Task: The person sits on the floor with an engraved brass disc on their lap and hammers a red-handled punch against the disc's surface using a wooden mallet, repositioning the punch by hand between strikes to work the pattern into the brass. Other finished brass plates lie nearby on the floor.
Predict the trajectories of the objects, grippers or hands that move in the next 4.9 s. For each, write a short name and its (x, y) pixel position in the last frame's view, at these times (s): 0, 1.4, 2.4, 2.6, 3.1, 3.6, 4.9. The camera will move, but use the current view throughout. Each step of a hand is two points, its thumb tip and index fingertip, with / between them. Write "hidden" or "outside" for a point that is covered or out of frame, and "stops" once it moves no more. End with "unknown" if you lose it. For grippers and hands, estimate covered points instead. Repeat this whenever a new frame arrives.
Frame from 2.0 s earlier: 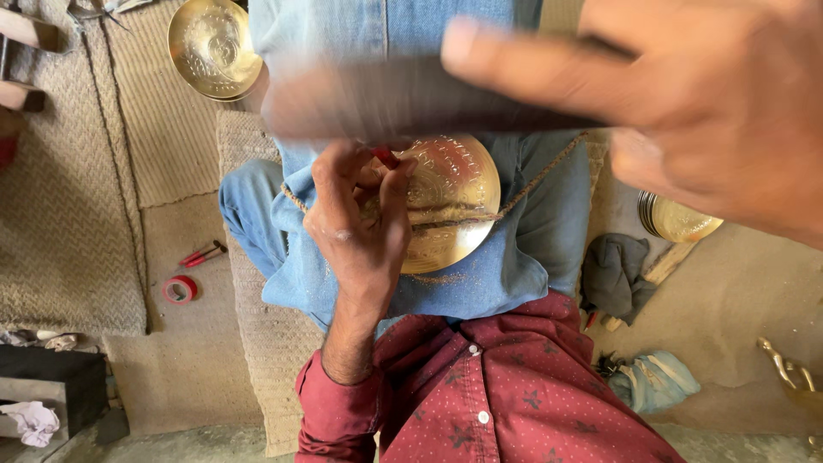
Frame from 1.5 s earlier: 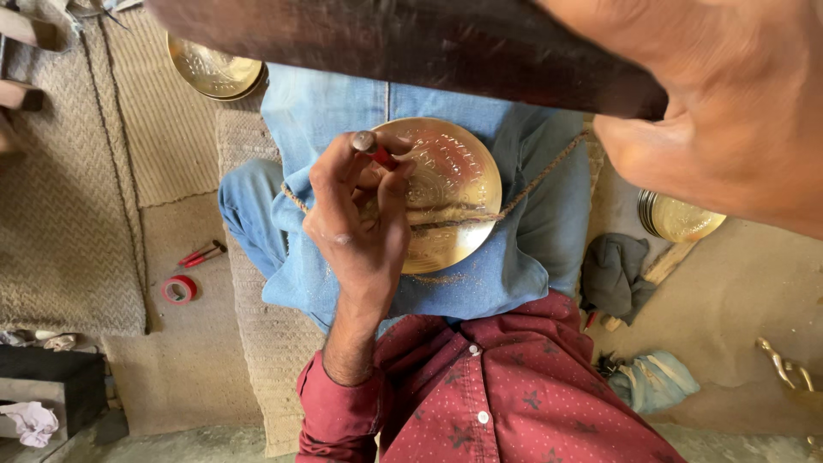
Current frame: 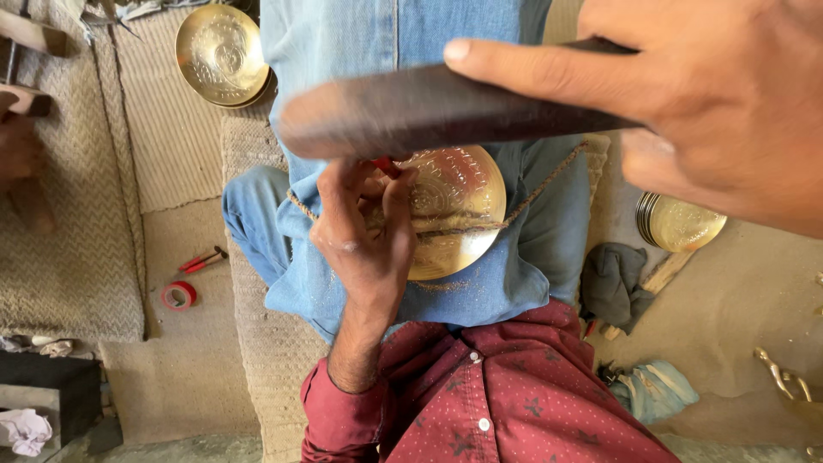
dark wooden mallet: (457, 103) (460, 92) (439, 94) (498, 76) (500, 66) (532, 86) (518, 126)
red-handled metal punch: (385, 166) (379, 162) (300, 220) (345, 210) (354, 202) (359, 206) (365, 201)
left hand: (400, 173)/(364, 146) (397, 175)/(362, 152) (318, 221)/(286, 199) (348, 220)/(334, 190) (356, 219)/(345, 184) (356, 223)/(351, 187) (344, 225)/(365, 184)
right hand: (637, 107)/(495, 53) (628, 112)/(490, 37) (481, 150)/(493, 28) (489, 147)/(517, 58) (494, 153)/(524, 46) (496, 156)/(531, 46) (507, 209)/(551, 114)

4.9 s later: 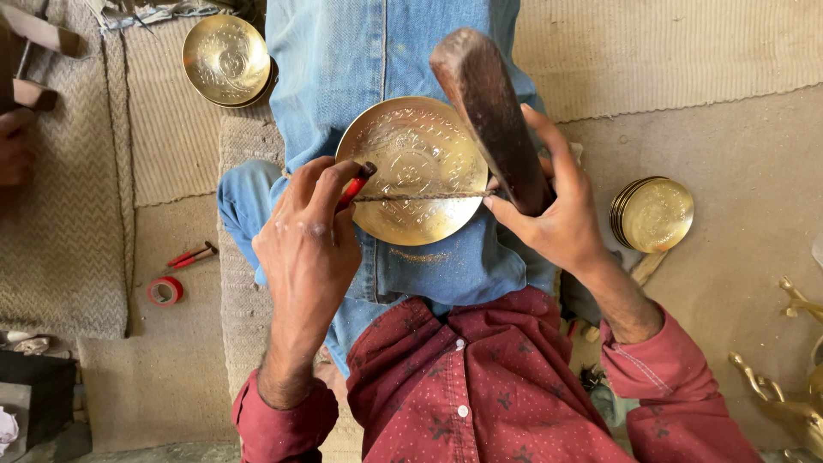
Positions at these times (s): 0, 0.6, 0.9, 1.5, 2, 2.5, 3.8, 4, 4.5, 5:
dark wooden mallet: (495, 125) (667, 235) (644, 235) (702, 272) (616, 217) (695, 217) (573, 199) (658, 176) (576, 189) (628, 167)
red-handled metal punch: (354, 188) (444, 148) (491, 163) (497, 190) (496, 186) (495, 179) (487, 177) (492, 172) (486, 171) (486, 167)
left hand: (333, 211)/(353, 170) (437, 169)/(452, 122) (476, 186)/(515, 143) (476, 205)/(535, 185) (473, 203)/(531, 183) (475, 200)/(532, 168) (472, 199)/(518, 157) (481, 198)/(522, 154) (479, 197)/(520, 149) (473, 195)/(515, 146)
right hand: (488, 203)/(525, 113) (553, 235)/(597, 201) (557, 265)/(592, 240) (601, 274)/(704, 266) (586, 252)/(647, 230) (600, 250)/(704, 229) (594, 236)/(632, 191) (595, 232)/(653, 187) (593, 230)/(636, 182) (594, 228)/(657, 166)

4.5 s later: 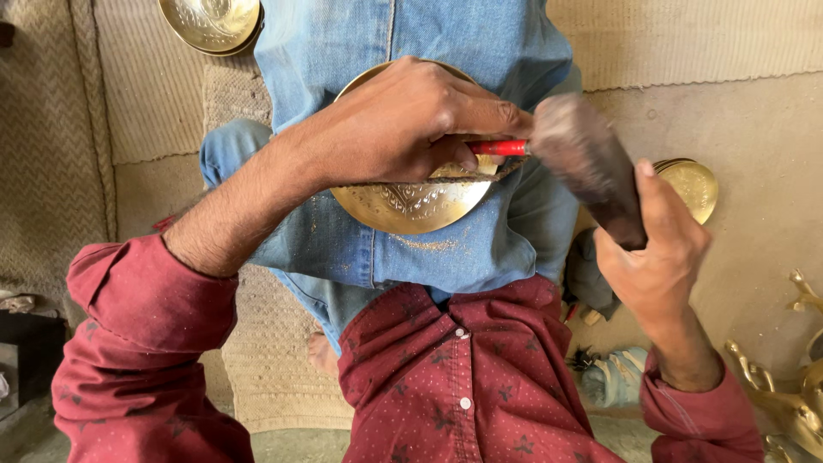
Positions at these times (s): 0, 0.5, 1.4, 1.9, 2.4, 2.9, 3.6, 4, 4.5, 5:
dark wooden mallet: (594, 170) (656, 149) (685, 123) (623, 124) (595, 131) (697, 108) (649, 95) (580, 115) (588, 102) (586, 97)
red-handled metal punch: (500, 148) (501, 143) (502, 133) (502, 133) (496, 130) (500, 124) (494, 117) (486, 117) (440, 90) (462, 107)
left hand: (490, 178)/(541, 125) (484, 175)/(536, 122) (478, 161)/(530, 113) (478, 157)/(526, 109) (471, 153)/(518, 105) (472, 153)/(524, 94) (465, 140)/(505, 93) (462, 131)/(486, 96) (443, 127)/(440, 63) (448, 128)/(468, 83)
right hand: (607, 215)/(664, 167) (609, 213)/(690, 150) (620, 198)/(699, 128) (618, 188)/(682, 119) (629, 183)/(678, 110) (633, 185)/(714, 112) (618, 184)/(695, 86) (627, 173)/(658, 93) (580, 173)/(652, 87) (609, 151)/(661, 97)

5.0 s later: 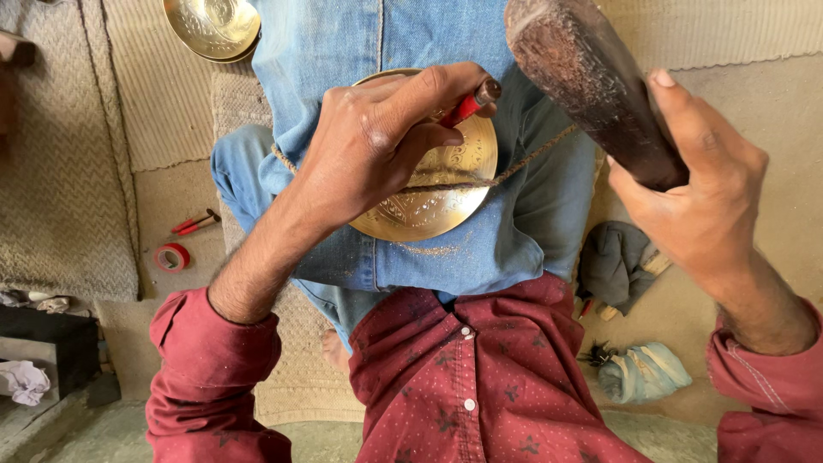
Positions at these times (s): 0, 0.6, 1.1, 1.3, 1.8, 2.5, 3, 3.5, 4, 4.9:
dark wooden mallet: (595, 90) (612, 74) (599, 76) (591, 73) (710, 53) (608, 61) (582, 61) (683, 48) (546, 63) (563, 56)
red-handled metal punch: (464, 108) (467, 105) (465, 104) (463, 100) (461, 97) (456, 94) (451, 95) (449, 92) (442, 99) (441, 92)
left hand: (452, 130)/(468, 85) (451, 129)/(470, 86) (450, 125)/(467, 79) (451, 129)/(463, 75) (442, 126)/(455, 86) (443, 123)/(455, 78) (442, 120)/(451, 76) (439, 118)/(441, 73) stops
right hand: (622, 145)/(675, 90) (650, 141)/(691, 52) (647, 144)/(685, 28) (651, 134)/(677, 17) (647, 125)/(662, 26) (645, 122)/(669, 6) (644, 123)/outside (644, 121)/outside (636, 109)/outside (655, 101)/outside

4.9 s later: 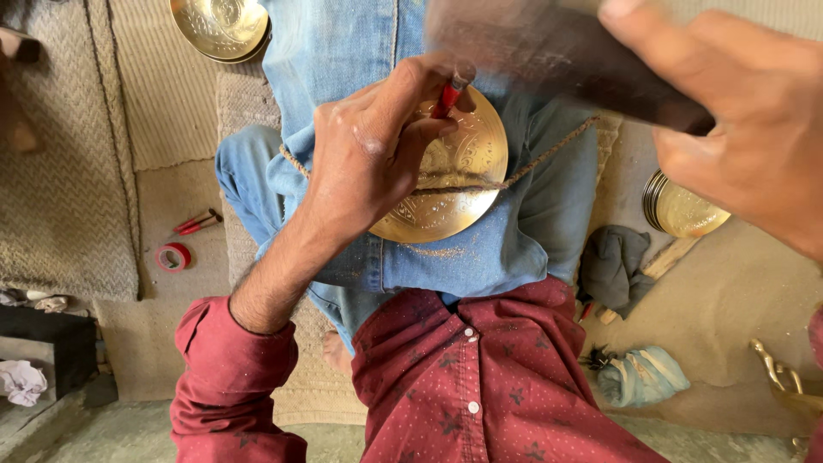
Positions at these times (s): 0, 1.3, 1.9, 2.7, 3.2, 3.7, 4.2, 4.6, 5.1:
dark wooden mallet: (570, 62) (568, 50) (627, 35) (554, 16) (556, 7) (512, 72) (507, 42) (510, 60) (511, 24)
red-handled metal punch: (449, 95) (402, 104) (411, 107) (410, 109) (405, 111) (409, 124) (400, 111) (405, 120) (400, 112)
left hand: (441, 120)/(444, 72) (422, 116)/(392, 75) (420, 120)/(400, 86) (422, 122)/(399, 89) (415, 122)/(393, 96) (416, 128)/(393, 96) (413, 127)/(387, 87) (411, 127)/(388, 102) (413, 128)/(389, 90)
right hand: (660, 108)/(651, 5) (650, 97)/outside (657, 98)/outside (662, 69)/outside (662, 103)/outside (648, 96)/outside (648, 75)/outside (639, 72)/outside (642, 76)/outside

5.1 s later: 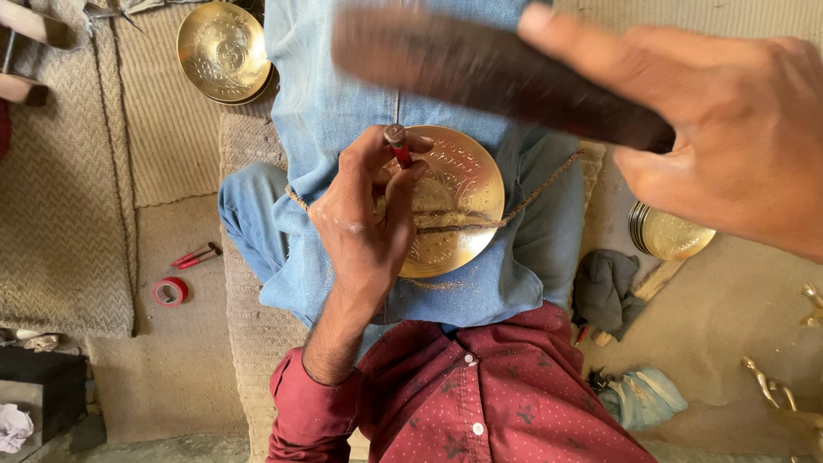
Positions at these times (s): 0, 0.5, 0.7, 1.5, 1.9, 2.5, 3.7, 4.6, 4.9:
dark wooden mallet: (502, 75) (522, 52) (508, 53) (496, 77) (478, 83) (512, 113) (681, 178) (757, 224) (678, 115)
red-handled metal punch: (400, 150) (403, 151) (401, 152) (399, 151) (309, 188) (367, 208) (373, 185) (479, 135) (474, 134)
engraved brass disc: (430, 202) (430, 202) (430, 202) (430, 202) (423, 200) (423, 187) (432, 179) stops
left hand: (412, 164)/(390, 132) (413, 165)/(388, 133) (413, 163)/(388, 132) (410, 165)/(386, 134) (339, 193)/(304, 169) (356, 229)/(360, 192) (387, 192)/(375, 160) (450, 160)/(488, 114) (446, 159)/(478, 112)
right hand: (622, 119)/(545, 15) (637, 128)/(533, 33) (630, 122)/(539, 11) (625, 102)/(545, 2) (515, 162)/(529, 35) (501, 202)/(542, 98) (569, 211)/(604, 185) (662, 213)/(755, 167) (652, 192)/(676, 129)

